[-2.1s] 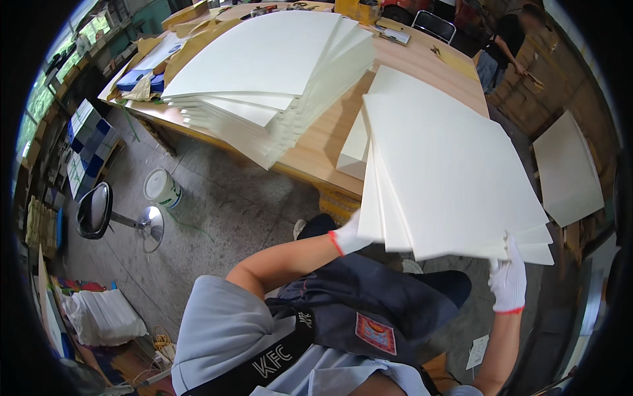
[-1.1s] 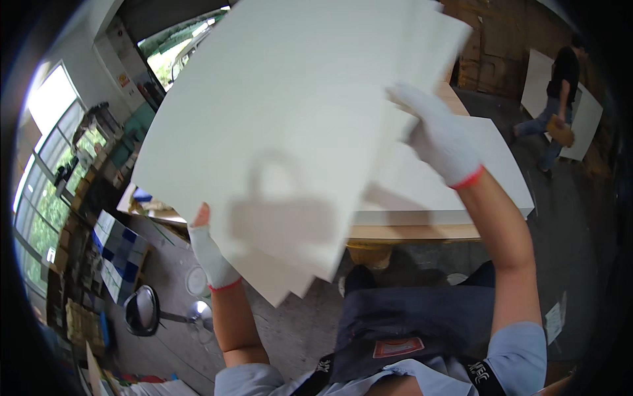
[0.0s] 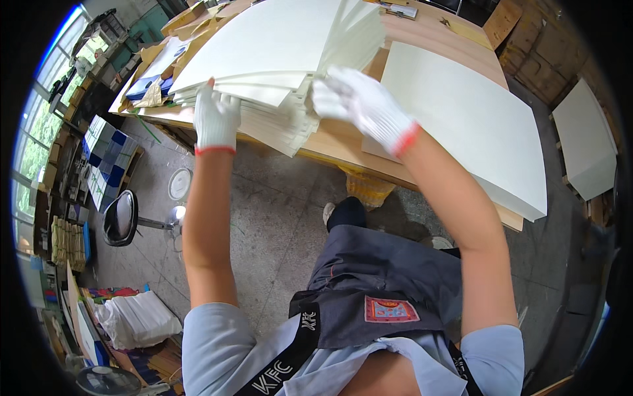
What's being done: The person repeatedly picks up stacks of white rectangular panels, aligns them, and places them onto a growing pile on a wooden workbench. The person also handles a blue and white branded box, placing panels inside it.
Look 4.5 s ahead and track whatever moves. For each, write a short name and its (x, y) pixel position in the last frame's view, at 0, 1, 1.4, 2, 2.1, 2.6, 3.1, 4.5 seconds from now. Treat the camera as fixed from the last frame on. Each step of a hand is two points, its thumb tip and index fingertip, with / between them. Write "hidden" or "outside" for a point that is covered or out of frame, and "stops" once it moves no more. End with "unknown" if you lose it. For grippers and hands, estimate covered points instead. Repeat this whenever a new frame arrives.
bunch of white sheets: (262, 42) (354, 26) stops
bunch of white sheets: (465, 124) (465, 124) (472, 123) (475, 124) stops
left hand: (211, 93)/(210, 88) (519, 177)/(522, 175) (521, 179)/(525, 174) (524, 188)/(526, 172) (526, 185)/(529, 172) (524, 192)/(529, 175) (528, 182)/(534, 176) (524, 192)/(541, 191)
right hand: (333, 70)/(322, 76) (534, 197)/(537, 208) (550, 176)/(541, 186) (554, 183)/(541, 190) (553, 182)/(541, 191) (553, 184)/(541, 190) (552, 182)/(540, 189) (543, 198)/(537, 210)

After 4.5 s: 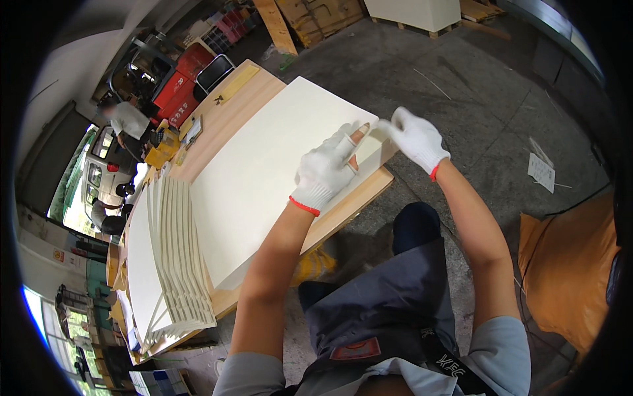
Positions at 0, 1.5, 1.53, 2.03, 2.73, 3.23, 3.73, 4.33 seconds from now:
left hand: (353, 156)/(361, 130) (352, 150)/(348, 134) (352, 151)/(348, 134) (348, 144)/(349, 128) (351, 145)/(354, 130) (350, 152)/(359, 133) (360, 159)/(361, 142) (349, 151)/(349, 134)
right hand: (379, 123)/(398, 131) (366, 111)/(365, 117) (366, 111)/(365, 117) (366, 111)/(366, 119) (366, 110)/(369, 120) (380, 137)/(392, 135) (379, 124)/(386, 133) (373, 142)/(390, 135)

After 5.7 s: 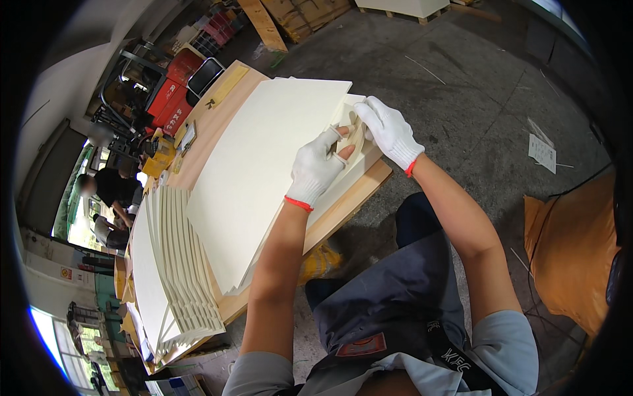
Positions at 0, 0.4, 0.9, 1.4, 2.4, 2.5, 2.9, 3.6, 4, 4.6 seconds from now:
bunch of white sheets: (261, 168) (261, 169) (263, 168) (261, 169) (262, 181) (263, 193) (305, 224) (102, 285) (146, 283) (140, 270)
left hand: (352, 148)/(344, 131) (342, 142)/(343, 129) (350, 146)/(346, 129) (355, 150)/(350, 132) (292, 267)/(299, 261) (283, 272)/(295, 261) (267, 287)/(268, 274) (131, 339)/(128, 329) (155, 323)/(157, 316) (266, 308)/(258, 298)
right hand: (360, 105)/(360, 114) (359, 105)/(358, 113) (360, 105)/(360, 114) (361, 106)/(365, 116) (299, 185)/(297, 182) (320, 185)/(316, 182) (420, 218)/(408, 210) (127, 291)/(133, 284) (153, 266)/(159, 268) (331, 146)/(333, 152)

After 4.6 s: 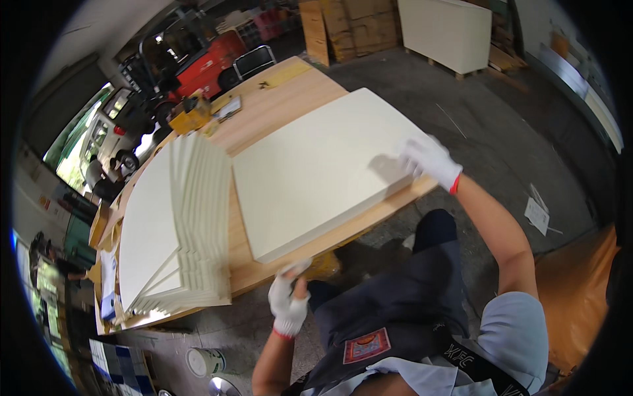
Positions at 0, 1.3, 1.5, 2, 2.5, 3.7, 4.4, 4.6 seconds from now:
left hand: (301, 281)/(296, 268) (406, 158)/(400, 144) (406, 154)/(402, 139) (406, 159)/(402, 143) (404, 154)/(406, 142) (409, 161)/(407, 145) (404, 153)/(405, 139) (404, 150)/(401, 136)
right hand: (402, 148)/(399, 154) (428, 123)/(422, 138) (427, 125)/(423, 138) (426, 127)/(422, 136) (427, 126)/(423, 137) (429, 126)/(425, 139) (423, 152)/(432, 151) (419, 137)/(423, 138)

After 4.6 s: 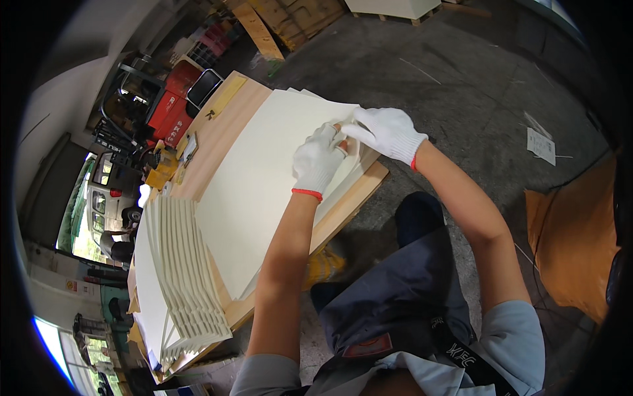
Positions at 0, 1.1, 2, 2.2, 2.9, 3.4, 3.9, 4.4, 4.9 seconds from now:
left hand: (342, 144)/(336, 129) (350, 154)/(343, 137) (350, 155)/(346, 138) (342, 153)/(346, 136) (351, 156)/(346, 140) (354, 158)/(347, 139) (345, 161)/(346, 141) (345, 148)/(341, 135) (347, 151)/(340, 137)
right hand: (349, 128)/(360, 123) (355, 113)/(360, 123) (356, 114)/(362, 123) (363, 128)/(379, 131) (360, 119)/(368, 133) (362, 119)/(371, 134) (366, 143)/(383, 137) (353, 120)/(362, 128) (356, 118)/(360, 126)

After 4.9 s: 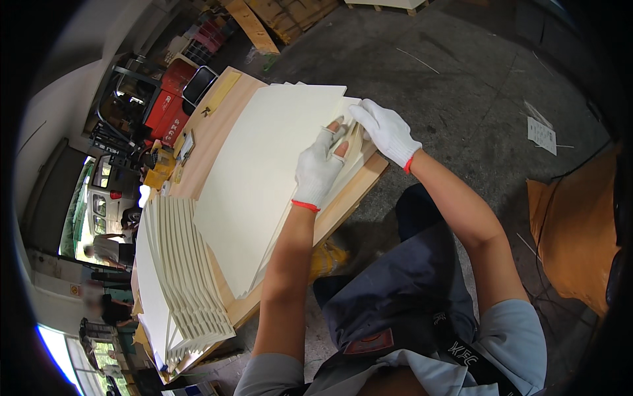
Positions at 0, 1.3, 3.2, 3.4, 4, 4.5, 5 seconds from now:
bunch of white sheets: (261, 177) (263, 177) (224, 265) (137, 296) (151, 289) (148, 282) (148, 282)
left hand: (346, 143)/(339, 129) (353, 149)/(347, 131) (215, 335)/(208, 323) (158, 366)/(153, 353) (167, 330)/(164, 322) (195, 358)/(186, 348) (324, 178)/(324, 166)
right hand: (355, 109)/(359, 117) (356, 111)/(361, 115) (329, 199)/(316, 189) (145, 229)/(149, 227) (162, 276)/(173, 276) (236, 274)/(246, 274) (372, 129)/(391, 124)

